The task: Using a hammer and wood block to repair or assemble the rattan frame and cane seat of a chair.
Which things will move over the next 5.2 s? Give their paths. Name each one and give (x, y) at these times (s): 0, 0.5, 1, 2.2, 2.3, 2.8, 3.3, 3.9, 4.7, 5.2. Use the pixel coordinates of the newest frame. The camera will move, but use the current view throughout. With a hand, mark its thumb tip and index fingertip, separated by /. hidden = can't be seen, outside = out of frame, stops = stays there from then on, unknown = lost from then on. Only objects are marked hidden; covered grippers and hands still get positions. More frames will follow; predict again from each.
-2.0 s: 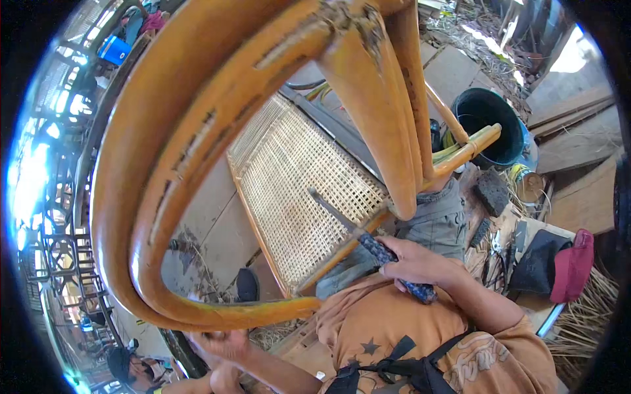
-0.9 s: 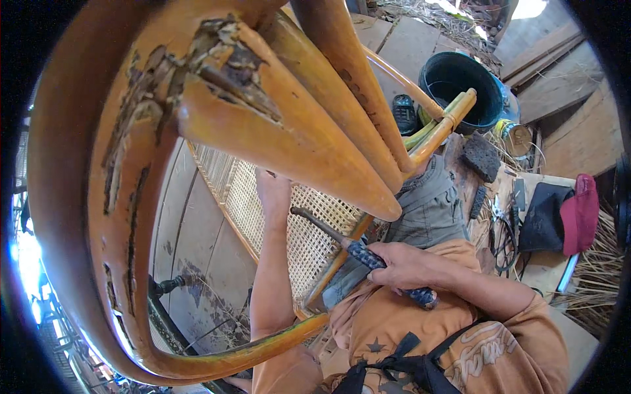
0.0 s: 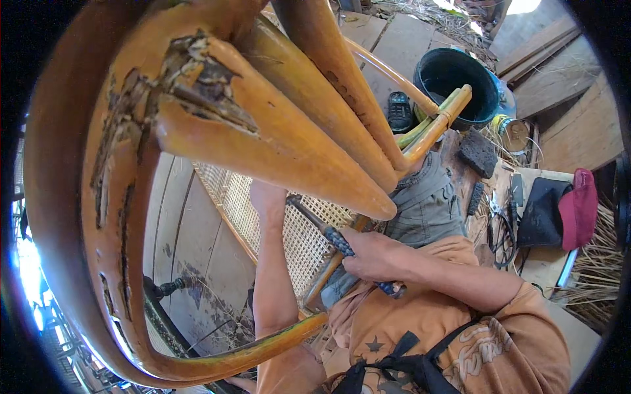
hammer with blue patterned grip: (339, 241) (329, 238) (351, 251) (374, 220) (373, 222) (375, 219) (369, 227) (382, 225) (373, 252) (368, 266)
small brown wood block: hidden (293, 175) (300, 180) hidden hidden (315, 182) (318, 184) (323, 186) (379, 273) (436, 229)
left hand: (280, 169)/(272, 163) (272, 168)/(266, 162) (279, 173)/(273, 168) (293, 170)/(290, 172) (297, 169)/(294, 169) (291, 170)/(287, 174) (292, 175)/(289, 176) (300, 176)/(296, 179) (364, 256)/(372, 245) (336, 186)/(339, 181)
right hand: (352, 259)/(349, 242) (337, 244)/(340, 237) (364, 273)/(366, 253) (383, 245)/(378, 202) (382, 247)/(377, 205) (384, 247)/(379, 207) (384, 252)/(378, 211) (400, 259)/(395, 217) (390, 266)/(369, 237) (435, 213)/(428, 208)

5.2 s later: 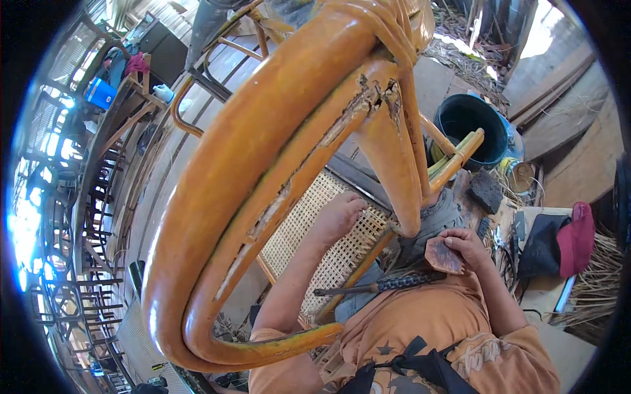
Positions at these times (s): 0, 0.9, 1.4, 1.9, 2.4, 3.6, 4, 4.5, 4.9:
small brown wood block: (445, 256) (445, 251) (442, 251) (443, 252) (449, 247) hidden hidden hidden (379, 242)
left hand: (360, 211)/(364, 206) (361, 221)/(364, 214) (354, 213)/(358, 206) (361, 212)/(363, 203) (333, 200)/(345, 198) (328, 198)/(345, 195) (334, 196)/(353, 196) (331, 198)/(350, 198) (376, 253)/(370, 237)
right hand: (445, 241)/(439, 237) (445, 235)/(441, 232) (443, 235)/(438, 232) (443, 235)/(437, 233) (446, 232)/(443, 230) (423, 138)/(414, 144) (427, 139)/(417, 143) (418, 138)/(406, 141) (456, 200)/(447, 212)

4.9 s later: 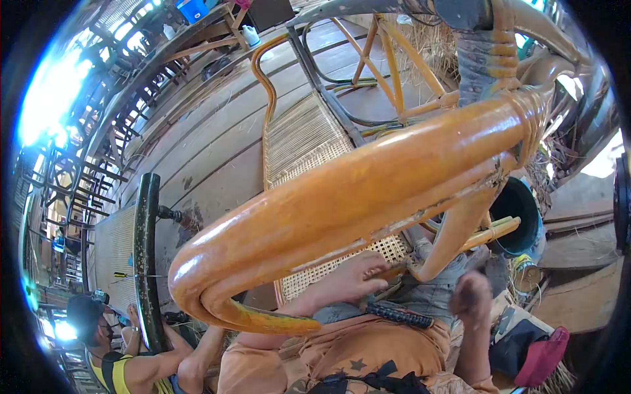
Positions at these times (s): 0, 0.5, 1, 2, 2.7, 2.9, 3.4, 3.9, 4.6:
rattan chair with woven cane panel: (360, 148) (360, 148) (360, 148) (360, 148) (360, 148) (360, 148) (360, 148) (389, 145) (359, 130)
hammer with blue patterned grip: (380, 310) (380, 310) (380, 310) (378, 307) (388, 277) (382, 274) (414, 301) (504, 222) (489, 179)
small brown wood block: (390, 271) (375, 264) (349, 246) (315, 219) (295, 252) (289, 261) (276, 283) (266, 275) (248, 230)
left hand: (384, 279)/(385, 262) (380, 298)/(374, 233) (348, 255)/(344, 222) (305, 218)/(295, 203) (297, 180)/(298, 175) (289, 183)/(290, 177) (260, 299)/(255, 284) (249, 299)/(259, 286) (227, 263)/(234, 258)
right hand: (473, 271)/(460, 276) (373, 263)/(368, 257) (374, 249)/(368, 250) (388, 316)/(393, 303) (393, 306)/(389, 290) (389, 305)/(383, 278) (416, 327)/(427, 308) (452, 247)/(463, 232) (449, 196)/(455, 192)

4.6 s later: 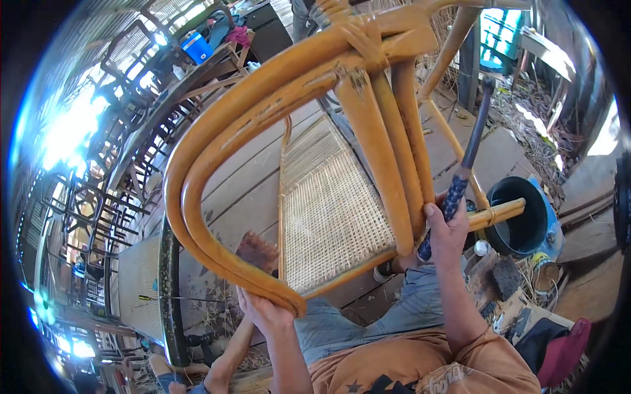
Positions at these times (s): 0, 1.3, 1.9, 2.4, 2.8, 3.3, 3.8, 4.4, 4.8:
rattan chair with woven cane panel: (345, 158) (381, 167) (372, 159) (371, 155) (371, 155) (371, 155) (357, 155) (367, 161) (356, 155)
hammer with blue patterned grip: (458, 182) (495, 201) (457, 201) (433, 201) (402, 197) (406, 204) (503, 254) (435, 31) (342, 44)
small brown wood block: (257, 253) (340, 283) (335, 299) (343, 205) (338, 177) (351, 204) (338, 287) (304, 257) (314, 267)
left hand: (240, 281)/(247, 277) (318, 295)/(322, 286) (311, 298)/(330, 289) (328, 205)/(333, 208) (337, 170)/(329, 176) (342, 203)/(338, 207) (320, 304)/(325, 292) (295, 259)/(297, 257) (307, 269)/(309, 268)
right hand: (429, 205)/(437, 200) (473, 217)/(474, 216) (472, 241)/(468, 234) (442, 227)/(454, 223) (415, 217)/(412, 212) (417, 223)/(418, 220) (496, 269)/(502, 262) (471, 76)/(474, 70) (353, 56)/(366, 54)

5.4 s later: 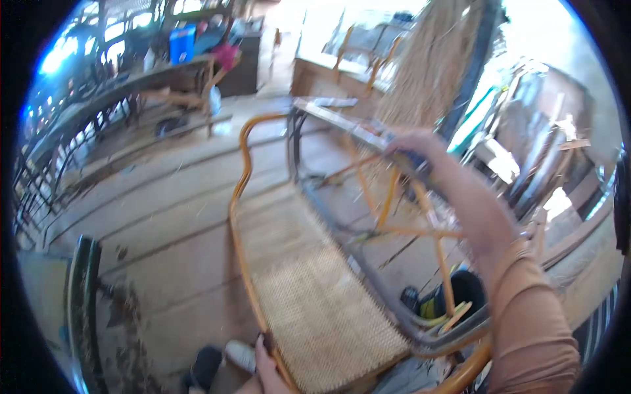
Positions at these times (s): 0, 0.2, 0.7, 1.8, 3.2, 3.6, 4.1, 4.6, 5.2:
rattan chair with woven cane panel: (340, 241) (332, 243) (320, 241) (263, 185) (324, 178) (318, 177) (294, 166) (302, 164) (324, 173)
hammer with blue patterned grip: (404, 150) (392, 155) (382, 149) (439, 126) (439, 284) (445, 270) (454, 248) (427, 228) (442, 225)
small brown wood block: (266, 341) (270, 341) (270, 344) (201, 335) hidden hidden hidden hidden hidden
left hand: (261, 342)/(263, 337) (260, 313)/(265, 309) (247, 318)/(250, 313) (191, 337)/(193, 327) (329, 318)/(322, 313) (335, 324)/(326, 323) (358, 351)/(352, 355) (356, 353)/(351, 349) (349, 369)/(345, 363)
right hand: (382, 152)/(388, 146) (377, 158)/(385, 160) (374, 158)/(384, 157) (431, 130)/(422, 129) (431, 284)/(436, 279) (442, 267)/(435, 264) (440, 258)/(438, 256) (413, 235)/(413, 239) (428, 223)/(427, 228)

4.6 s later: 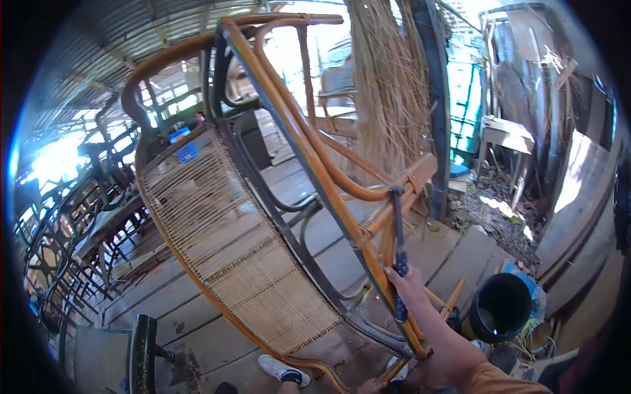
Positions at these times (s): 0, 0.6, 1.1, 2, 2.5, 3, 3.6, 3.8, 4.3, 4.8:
rattan chair with woven cane panel: (291, 231) (308, 235) (307, 232) (342, 236) (308, 229) (307, 232) (307, 232) (305, 233) (311, 241) (303, 241)
hammer with blue patterned grip: (400, 258) (411, 252) (394, 242) (386, 241) (398, 235) (418, 246) (416, 238) (409, 235) (403, 236) (415, 250)
left hand: (386, 383)/(384, 379) outside/(379, 393) (383, 392)/(380, 388) outside/(380, 392) (395, 386)/(391, 382) (401, 388)/(398, 384) (403, 388)/(399, 385) (401, 389)/(397, 386) (398, 386)/(394, 383) (398, 391)/(392, 386)
right hand: (384, 270)/(389, 273) (392, 256)/(395, 260) (380, 243)/(384, 255) (370, 251)/(372, 261) (385, 238)/(387, 246) (406, 245)/(406, 249) (405, 239)/(401, 242) (394, 238)/(395, 243) (389, 236)/(390, 242) (407, 253)/(408, 257)

